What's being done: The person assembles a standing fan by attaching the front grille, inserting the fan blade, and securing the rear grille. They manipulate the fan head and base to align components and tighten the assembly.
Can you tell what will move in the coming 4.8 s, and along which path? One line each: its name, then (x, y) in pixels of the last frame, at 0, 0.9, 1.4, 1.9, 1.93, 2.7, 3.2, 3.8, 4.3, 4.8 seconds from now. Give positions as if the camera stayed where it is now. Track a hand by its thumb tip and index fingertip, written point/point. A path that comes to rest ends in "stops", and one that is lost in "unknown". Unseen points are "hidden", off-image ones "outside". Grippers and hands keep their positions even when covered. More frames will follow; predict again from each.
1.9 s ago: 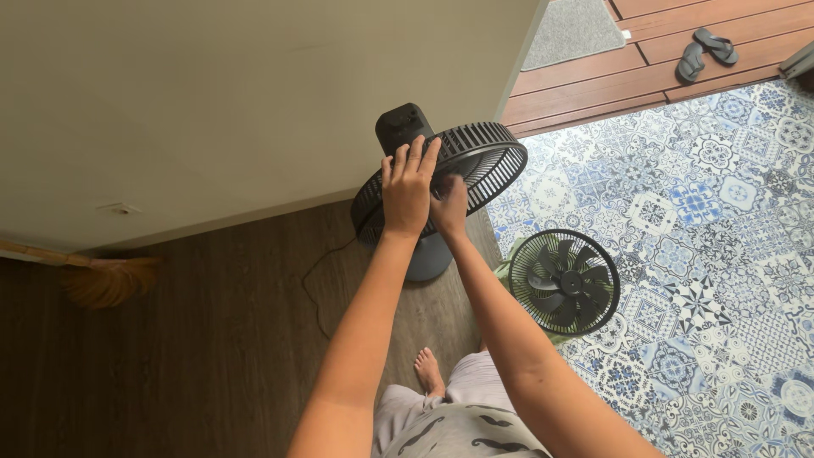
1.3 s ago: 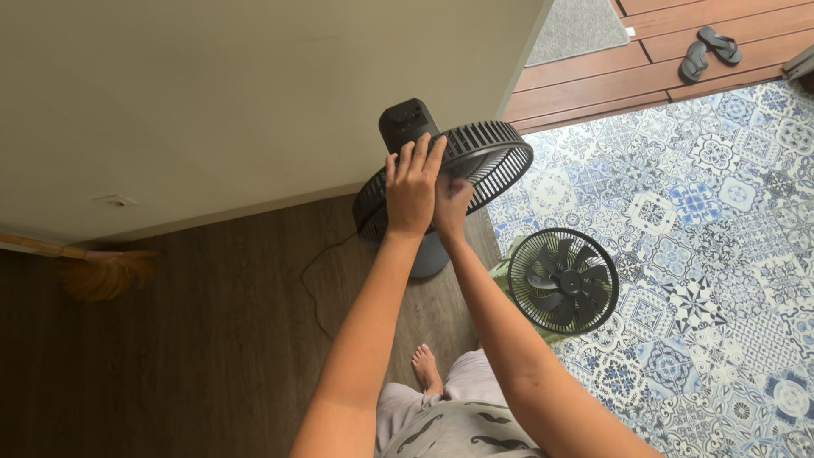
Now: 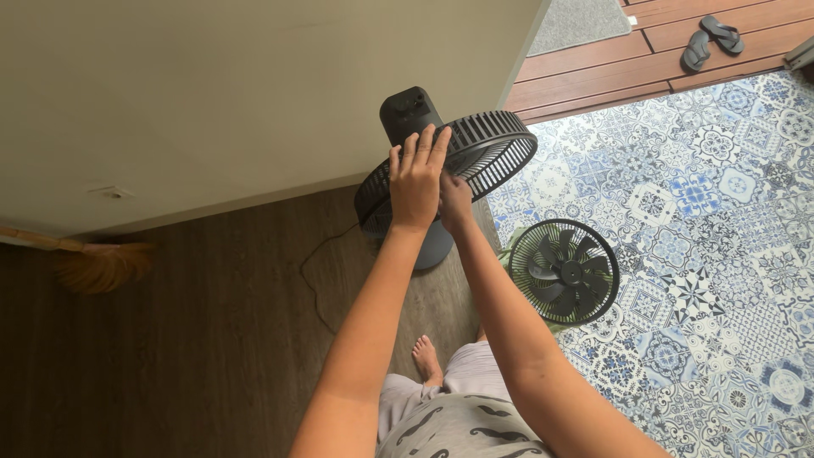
black rear fan grille: (445, 172) (443, 173) (442, 174) (446, 169) (447, 170) (459, 186) (535, 303) (574, 277) (546, 242) (551, 227)
small black locking nut: hidden (448, 183) (444, 184) (441, 197) (447, 205) (483, 200) (575, 336) (559, 290) (631, 294) hidden
left hand: (433, 160)/(443, 126) (429, 158)/(440, 125) (429, 159)/(439, 127) (430, 163)/(425, 120) (429, 164)/(417, 120) (391, 170)/(379, 162) (448, 258)/(452, 271) (486, 264)/(489, 277) (472, 244)/(475, 258) (473, 229)/(484, 242)
right hand: (442, 170)/(445, 167) (437, 183)/(451, 173) (462, 174)/(437, 175) (455, 191)/(450, 192) (458, 196)/(454, 197) (468, 195)/(471, 194) (567, 320)/(567, 320) (546, 295)/(565, 289) (610, 280)/(623, 287) (540, 272)/(553, 264)

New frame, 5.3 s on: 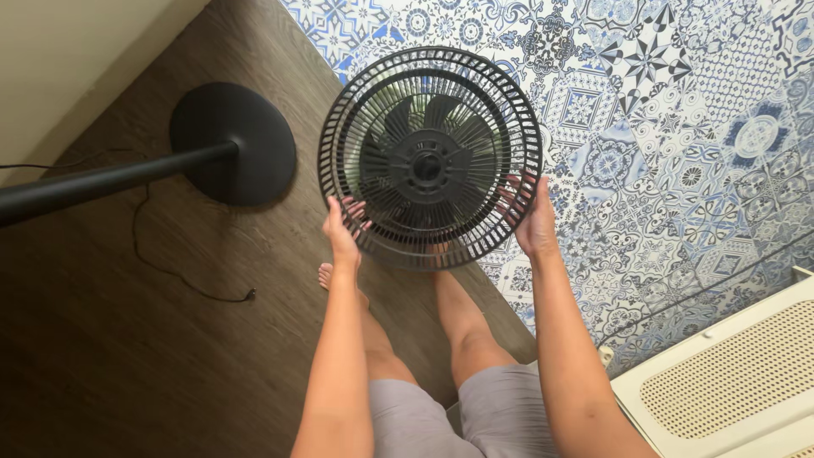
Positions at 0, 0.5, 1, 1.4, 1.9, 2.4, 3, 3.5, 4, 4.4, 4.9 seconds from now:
black rear fan grille: (429, 160) (526, 220) (495, 220) (423, 167) (424, 145) (432, 153) stops
black fan stand with motor head: (121, 178) (121, 178) (121, 178) (121, 178) (121, 178) (121, 178) (121, 178) (21, 142) (23, 141) (16, 154) (15, 165)
left hand: (327, 200)/(350, 198) (395, 214)/(416, 224) (380, 234)/(416, 231) (340, 202)/(336, 200) (348, 175)/(341, 172) (331, 199)/(320, 201) (195, 355)/(216, 336) outside/(16, 290) outside/(2, 297) outside outside
right hand: (552, 179)/(520, 174) (633, 235)/(570, 189) (635, 244)/(623, 200) (514, 172)/(512, 154) (516, 152)/(514, 137) (518, 149)/(535, 133) (255, 285)/(259, 275) (24, 301)/(75, 277) (33, 283)/(80, 269) outside outside

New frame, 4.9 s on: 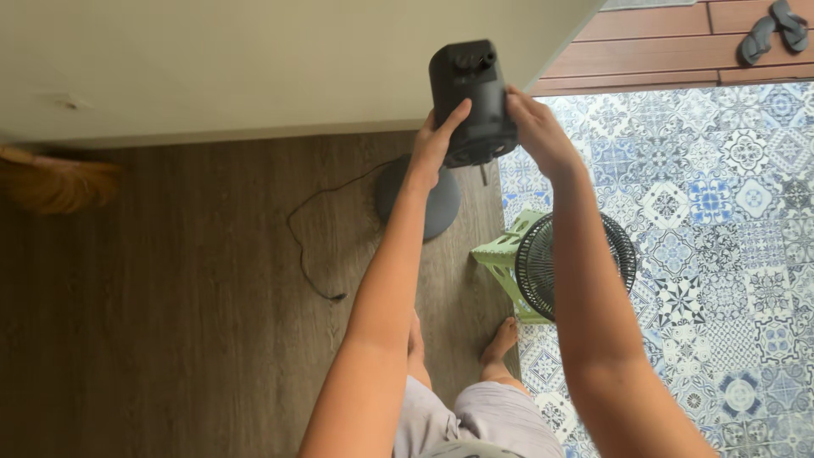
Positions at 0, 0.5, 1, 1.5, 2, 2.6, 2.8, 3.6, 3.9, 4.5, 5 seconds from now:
black fan stand with motor head: (472, 104) (462, 109) (465, 107) (469, 103) (469, 103) (444, 128) (436, 121) (464, 57) (466, 51) (471, 59) (484, 56)
left hand: (465, 108)/(458, 103) (453, 105)/(449, 103) (414, 119)/(417, 119) (428, 151)/(419, 135) (416, 186)/(426, 204) (446, 190)/(428, 143) (443, 174)/(426, 133) (459, 128)/(427, 76) (452, 121)/(422, 66) (453, 129)/(422, 75) (453, 134)/(423, 84)
right hand: (513, 96)/(504, 95) (501, 58)/(491, 69) (483, 32)/(483, 34) (530, 126)/(503, 125) (490, 204)/(486, 213) (485, 178)/(500, 158) (478, 164)/(484, 150) (468, 131)/(495, 119) (482, 125)/(492, 116) (470, 120)/(484, 119) (497, 132)/(495, 121)

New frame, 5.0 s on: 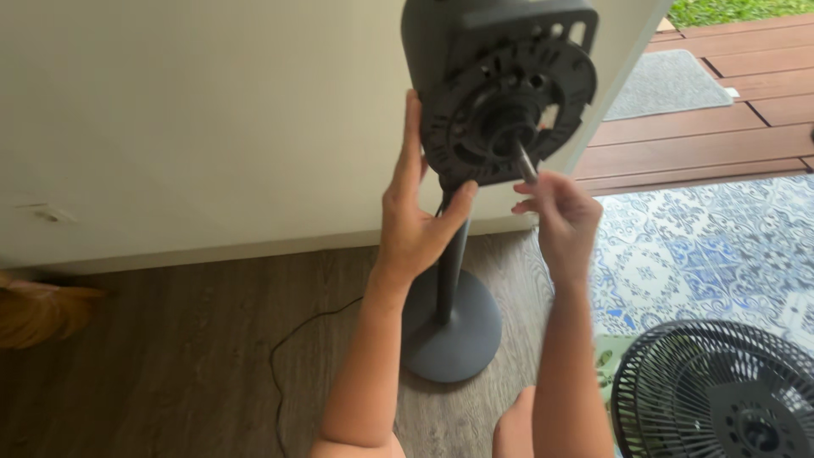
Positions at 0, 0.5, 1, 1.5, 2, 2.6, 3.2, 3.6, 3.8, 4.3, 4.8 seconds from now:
black rear fan grille: (731, 407) (731, 407) (731, 407) (731, 407) (731, 407) (731, 407) (688, 426) (701, 426) (710, 429) outside outside
black fan stand with motor head: (499, 95) (498, 87) (489, 70) (488, 73) (483, 67) (460, 197) stops
left hand: (470, 185)/(406, 107) (469, 177)/(408, 103) (453, 167)/(407, 102) (474, 161)/(415, 106) (426, 159)/(423, 122) (595, 347)/(599, 337) (620, 356)/(608, 324) (625, 355)/(622, 325) (626, 356)/(623, 325) (614, 323)/(619, 306) (505, 372)/(537, 370)
right hand: (536, 190)/(530, 175) (457, 209)/(478, 182) (528, 152)/(529, 144) (513, 153)/(523, 152) (543, 141)/(526, 162) (654, 352)/(701, 337) outside outside outside outside unknown

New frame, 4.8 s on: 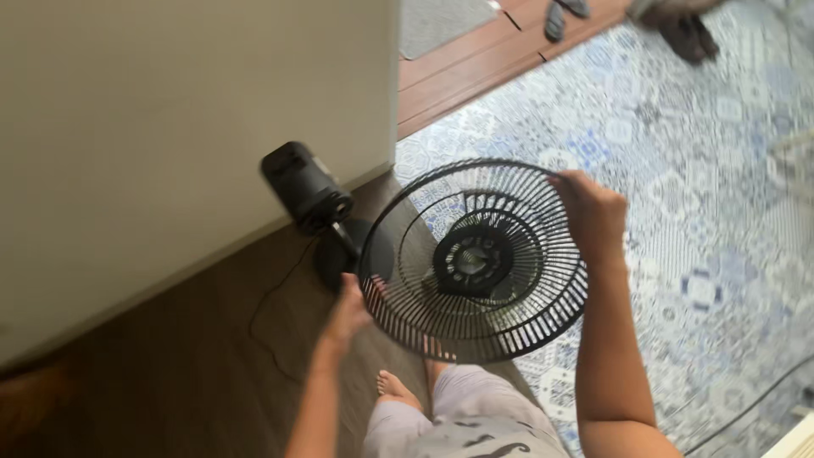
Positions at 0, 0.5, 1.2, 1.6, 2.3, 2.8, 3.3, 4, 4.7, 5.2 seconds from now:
black rear fan grille: (474, 260) (435, 274) (510, 269) (479, 274) (464, 263) (470, 256) (472, 263) (462, 255) (462, 257) (472, 262)
left hand: (353, 282)/(380, 276) (329, 293)/(329, 257) (461, 364)/(423, 293) (404, 296)/(398, 254) (393, 263)/(398, 251) (426, 280)/(413, 245) (438, 299)/(423, 255) (424, 277)/(410, 244) (432, 256)/(421, 239) (439, 289)/(419, 252)
right hand: (553, 178)/(562, 175) (500, 177)/(500, 149) (475, 281)/(473, 268) (433, 275)/(450, 265) (430, 276)/(480, 261) (431, 265)/(470, 243) (431, 274)/(462, 247) (424, 265)/(457, 242) (427, 265)/(461, 251) (434, 262)/(457, 240)

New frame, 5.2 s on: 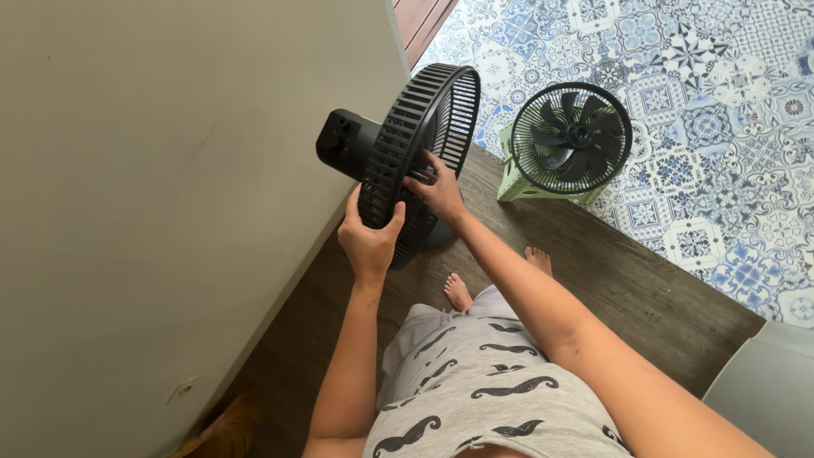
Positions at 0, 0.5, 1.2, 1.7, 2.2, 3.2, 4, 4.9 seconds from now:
black rear fan grille: (421, 163) (422, 166) (426, 162) (432, 163) (403, 188) (412, 179) (415, 174) (390, 199)
left hand: (401, 202)/(370, 181) (354, 137)/(317, 127) (376, 146)/(319, 126) (384, 182)/(303, 142) (422, 226)/(386, 176) (377, 185)/(366, 147) (403, 163)/(391, 121) (383, 215)/(390, 202)
right hand: (405, 180)/(420, 149) (403, 186)/(428, 143) (406, 182)/(429, 137) (420, 192)/(455, 143) (403, 191)/(392, 174) (393, 204)/(414, 164) (394, 196)/(415, 162) (392, 198)/(406, 169)

